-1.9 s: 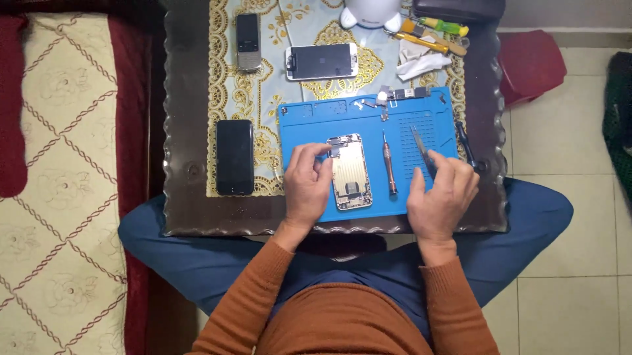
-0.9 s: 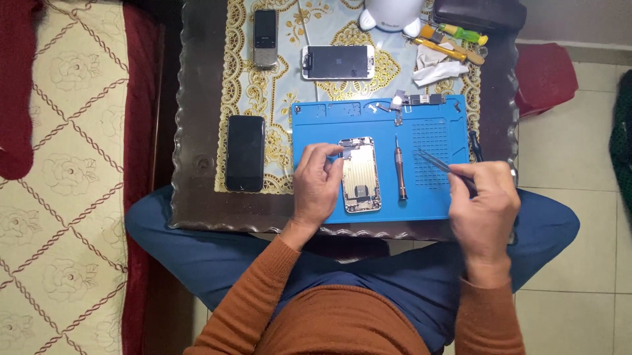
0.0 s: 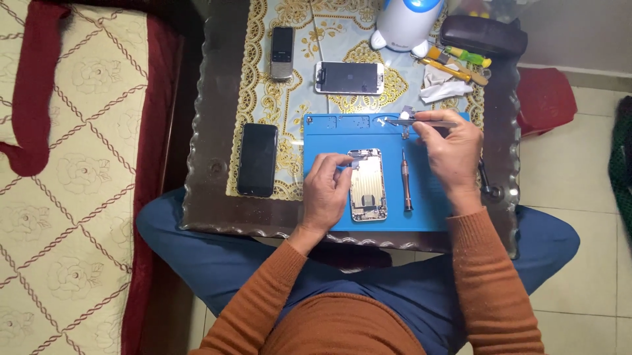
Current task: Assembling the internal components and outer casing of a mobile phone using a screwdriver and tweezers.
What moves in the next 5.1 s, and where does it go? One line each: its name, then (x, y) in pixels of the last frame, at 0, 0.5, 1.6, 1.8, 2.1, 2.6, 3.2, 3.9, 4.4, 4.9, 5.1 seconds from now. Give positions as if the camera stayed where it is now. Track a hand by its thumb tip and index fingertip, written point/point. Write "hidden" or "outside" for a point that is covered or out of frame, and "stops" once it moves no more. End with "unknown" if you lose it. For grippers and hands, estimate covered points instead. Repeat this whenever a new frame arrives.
metal tweezers: (419, 122) (415, 123) (415, 125) (416, 127) (419, 127) (418, 128) (397, 134) (392, 138) (380, 142) stops
tiny silver metal bracket: (381, 121) (381, 121) (381, 121) (381, 121) (381, 121) (382, 124) (361, 144) (355, 144) stops
left hand: (348, 168)/(353, 160) (349, 170)/(353, 161) (350, 170)/(355, 162) (352, 171)/(355, 162) (351, 170)/(356, 163) (353, 171)/(356, 164) (347, 142)/(348, 132) (346, 141)/(343, 145) (337, 139)/(340, 138) stops
right hand: (416, 125)/(417, 116) (412, 125)/(413, 117) (412, 128)/(414, 120) (408, 128)/(408, 122) (414, 129)/(416, 121) (411, 130)/(413, 123) (392, 139)/(394, 130) (386, 143)/(383, 136) (378, 147)/(376, 143) stops

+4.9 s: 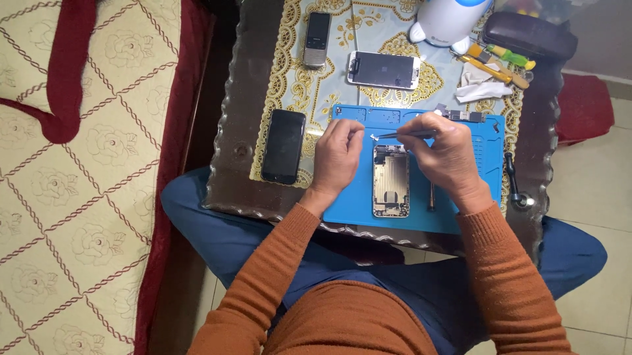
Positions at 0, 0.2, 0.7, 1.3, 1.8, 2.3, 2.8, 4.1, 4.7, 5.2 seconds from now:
metal tweezers: (408, 134) (409, 135) (416, 150) (410, 150) (409, 149) (409, 150) stops
tiny silver metal bracket: (374, 137) (374, 137) (381, 150) (382, 151) (383, 151) hidden hidden hidden hidden hidden
left hand: (361, 132)/(362, 130) (361, 132)/(363, 131) (367, 141)/(368, 135) (368, 144)/(370, 138) (373, 149)/(377, 147) (381, 157)/(379, 152) (381, 159)/(379, 156) (379, 160)/(380, 154) (380, 159)/(378, 152) (379, 158)/(377, 157)
right hand: (401, 137)/(400, 132) (403, 138)/(401, 133) (423, 151)/(420, 151) (417, 150)/(415, 153) (415, 150)/(414, 152) (415, 150)/(414, 151) (416, 150)/(416, 151) stops

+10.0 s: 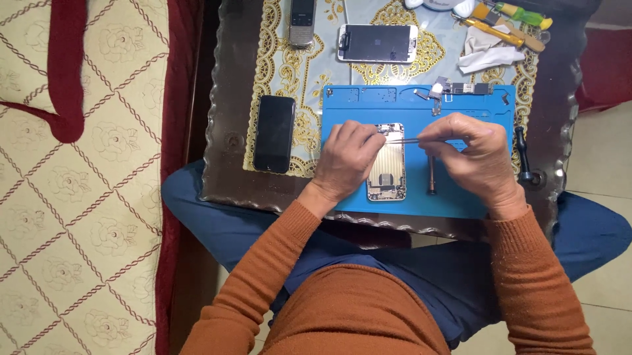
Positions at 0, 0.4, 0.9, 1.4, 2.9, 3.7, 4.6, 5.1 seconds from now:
metal tweezers: (419, 141) (416, 146) (424, 148) (467, 176) (429, 187) (415, 164) (416, 161) (405, 131)
left hand: (379, 140)/(380, 143) (375, 144)/(379, 137) (376, 142)/(373, 150) (375, 144)/(372, 148) (381, 152)/(375, 159) (374, 168)/(372, 169) (369, 165)/(371, 162) (368, 134)/(369, 127)
right hand: (421, 145)/(421, 139) (417, 150)/(415, 148) (419, 151)/(420, 147) (464, 179)/(463, 168) (422, 185)/(424, 181) (410, 167)/(410, 164) (407, 165)/(407, 161) (403, 132)/(405, 129)

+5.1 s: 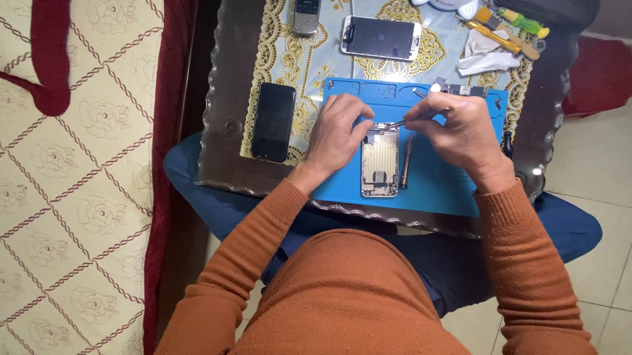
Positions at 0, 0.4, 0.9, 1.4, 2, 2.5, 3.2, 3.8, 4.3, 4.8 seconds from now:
metal tweezers: (409, 121) (412, 114) (417, 107) (422, 122) (420, 119) (418, 118) (416, 119) stops

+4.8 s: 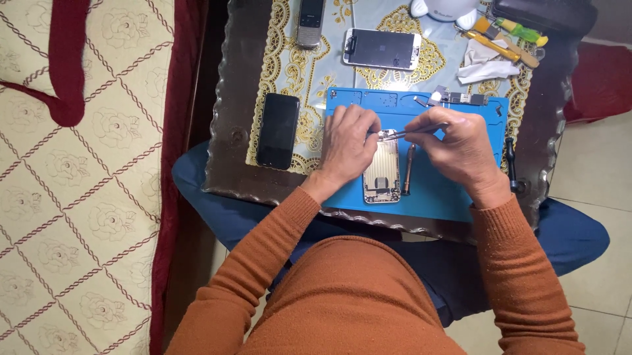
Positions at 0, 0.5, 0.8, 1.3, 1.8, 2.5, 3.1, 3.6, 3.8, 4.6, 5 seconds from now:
metal tweezers: (414, 131) (412, 131) (413, 131) (414, 130) (453, 137) (436, 142) stops
copper-coloured precision screwdriver: (409, 167) (409, 167) (409, 167) (409, 167) (409, 167) (409, 167) (419, 148) (442, 165) (438, 166) (450, 158) (451, 173)
left hand: (375, 136)/(375, 131) (375, 137)/(372, 136) (375, 138)/(372, 136) (375, 137)/(373, 134) (369, 127)/(372, 127) (379, 131)/(374, 129) (380, 131)/(373, 131) (375, 136)/(378, 134) (384, 149)/(382, 136) (369, 149)/(367, 130) (370, 179)/(366, 153)
right hand: (408, 136)/(410, 132) (408, 136)/(408, 132) (409, 135)/(409, 132) (409, 134)/(409, 132) (439, 144)/(441, 133) (422, 180)/(417, 167) (418, 184)/(417, 144) (438, 167)/(439, 164) (435, 166)/(436, 164) (458, 170)/(459, 160) (460, 179)/(459, 174)

